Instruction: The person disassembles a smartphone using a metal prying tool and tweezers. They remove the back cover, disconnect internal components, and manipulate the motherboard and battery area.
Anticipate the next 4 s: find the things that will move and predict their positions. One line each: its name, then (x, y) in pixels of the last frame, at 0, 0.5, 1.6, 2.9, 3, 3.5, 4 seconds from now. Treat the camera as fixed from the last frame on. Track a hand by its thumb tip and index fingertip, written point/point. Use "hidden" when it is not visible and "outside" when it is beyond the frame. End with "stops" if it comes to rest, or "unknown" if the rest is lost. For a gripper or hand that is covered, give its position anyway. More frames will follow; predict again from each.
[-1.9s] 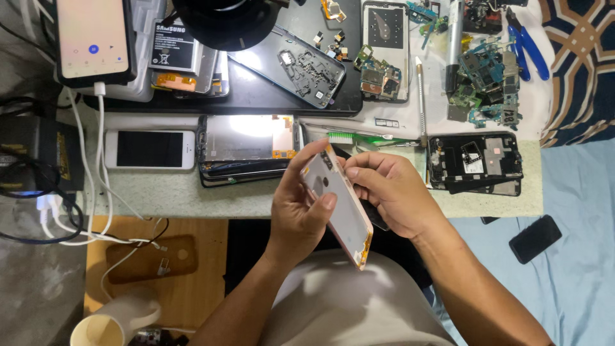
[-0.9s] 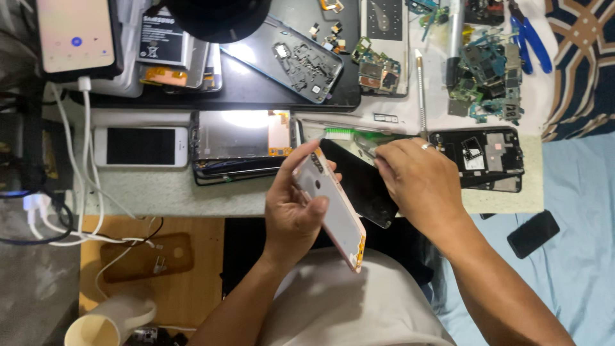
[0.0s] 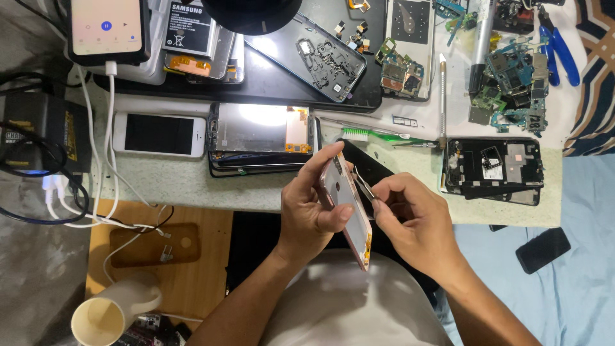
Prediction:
curved metal tweezers: (366, 188) (366, 190) (370, 187) (372, 199) (372, 199) (362, 196) (361, 196)

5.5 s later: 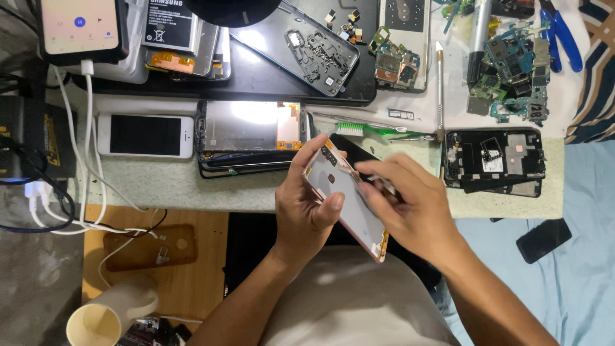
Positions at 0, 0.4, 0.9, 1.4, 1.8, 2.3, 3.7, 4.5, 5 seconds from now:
curved metal tweezers: (382, 186) (376, 169) (380, 163) (377, 163) (386, 175) (387, 190) (380, 185) (387, 196) (390, 193)
right hand: (366, 189)/(361, 167) (350, 175)/(351, 161) (355, 171)/(356, 171) (353, 170)/(352, 169) (386, 188)/(383, 157) (391, 198)/(394, 182) (384, 205)/(384, 193) (392, 219)/(380, 197) (394, 213)/(385, 196)

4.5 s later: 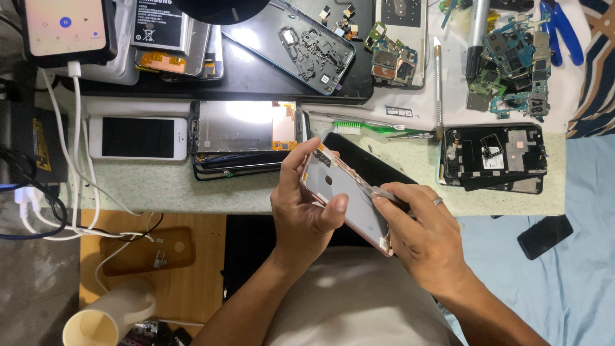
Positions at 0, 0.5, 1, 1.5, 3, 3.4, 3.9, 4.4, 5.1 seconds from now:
pink-edged phone back cover: (348, 200) (350, 200) (352, 200) (349, 200) (349, 204) (349, 203) (349, 202) (339, 203) (369, 191)
curved metal tweezers: (386, 195) (389, 193) (401, 191) (387, 169) (371, 193) (381, 188) outside (423, 91) (422, 228)
left hand: (347, 197)/(317, 142) (350, 196)/(316, 145) (351, 199)/(316, 147) (351, 203)/(320, 145) (352, 204)/(323, 146) (352, 201)/(322, 145) (336, 188)/(320, 139) (309, 182)/(309, 135) (309, 182)/(304, 141)
right hand: (391, 218)/(379, 197) (393, 212)/(384, 195) (381, 192)/(387, 172) (357, 180)/(359, 168) (364, 189)/(343, 161) (360, 184)/(358, 172) (383, 14)/(389, 7) (375, 7)/(383, 15) (370, 240)/(398, 172)

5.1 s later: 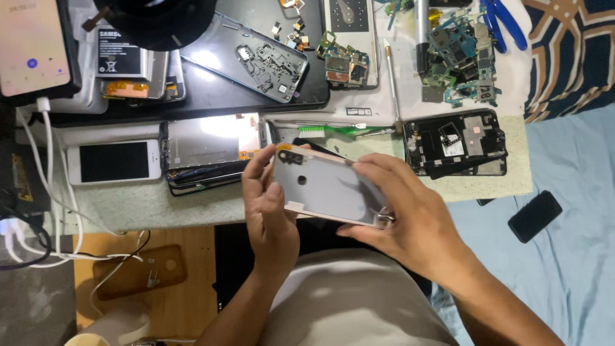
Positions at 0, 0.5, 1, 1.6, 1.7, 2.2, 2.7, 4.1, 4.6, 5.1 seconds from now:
pink-edged phone back cover: (329, 187) (462, 133) (451, 137) stops
black smartphone body: (322, 149) (322, 149) (335, 179) (336, 181) (337, 179) (329, 196) (324, 200) (333, 190) (341, 187) (341, 187)
curved metal tweezers: (386, 216) (532, 143) (457, 187) (379, 233) (387, 237) (392, 217) (359, 177) (326, 155) (336, 151) (336, 151)
left hand: (277, 186)/(271, 148) (331, 213)/(329, 195) (335, 219)/(334, 195) (294, 208)/(286, 186) (294, 208)/(285, 183) (306, 219)/(293, 179) (303, 233)/(280, 180) (317, 222)/(282, 164) (313, 219)/(285, 166) (316, 217)/(289, 168)
right hand: (341, 234)/(357, 166) (479, 175)/(482, 115) (469, 183)/(484, 136) (362, 220)/(359, 190) (370, 214)/(362, 190) (368, 192)/(363, 173) (347, 162)/(346, 149) (335, 166)/(325, 150) (346, 129)/(340, 119) (375, 106)/(373, 98)

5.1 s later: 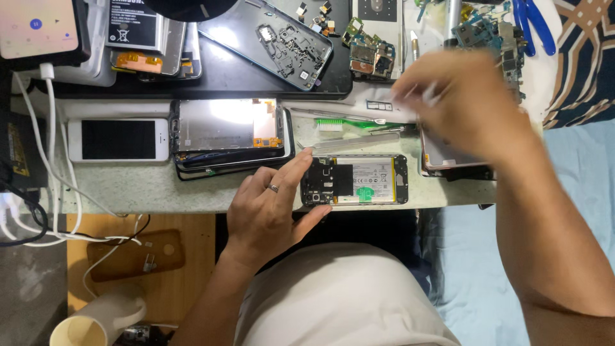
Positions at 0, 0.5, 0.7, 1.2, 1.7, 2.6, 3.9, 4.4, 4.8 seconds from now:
silver screwdriver with red cap: (396, 131) (396, 131) (396, 131) (396, 131) (396, 127) (395, 120) (373, 162) (361, 157) (353, 156)
left hand: (327, 209)/(306, 156) (326, 207)/(307, 159) (327, 207)/(306, 160) (326, 205)/(307, 157) (327, 206)/(307, 157) (326, 210)/(303, 158) (322, 209)/(299, 147) (324, 212)/(293, 143) (324, 213)/(293, 144)
right hand: (400, 97)/(399, 89) (398, 110)/(396, 103) (455, 85)/(461, 75) (524, 104)/(528, 99) (399, 138)/(407, 142) (402, 116)/(405, 103) (374, 167)/(384, 149) (359, 165)/(363, 149) (352, 164)/(355, 147)

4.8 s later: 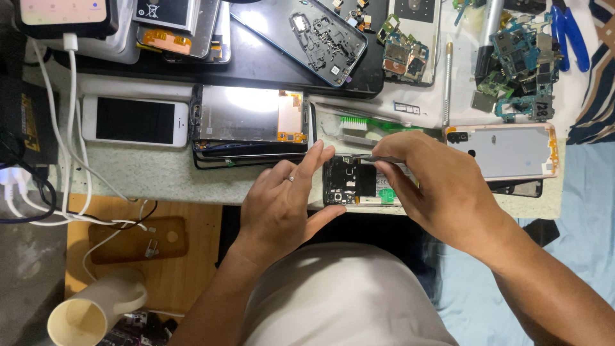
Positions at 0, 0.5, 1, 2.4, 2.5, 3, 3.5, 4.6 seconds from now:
silver screwdriver with red cap: (386, 160) (384, 151) (368, 152) (372, 149) (374, 147) (377, 147) (382, 150) (388, 173)
left hand: (340, 214)/(317, 141) (340, 213)/(317, 140) (340, 211)/(320, 142) (341, 204)/(327, 180) (341, 205)/(326, 181) (340, 204)/(327, 182) (338, 193)/(329, 175) (341, 179)/(335, 176)
right hand: (379, 167)/(386, 151) (374, 159)/(386, 143) (374, 157)/(377, 144) (369, 156)/(373, 133) (369, 158)/(376, 131) (372, 156)/(378, 130) (375, 161)/(380, 137) (377, 182)/(388, 162)

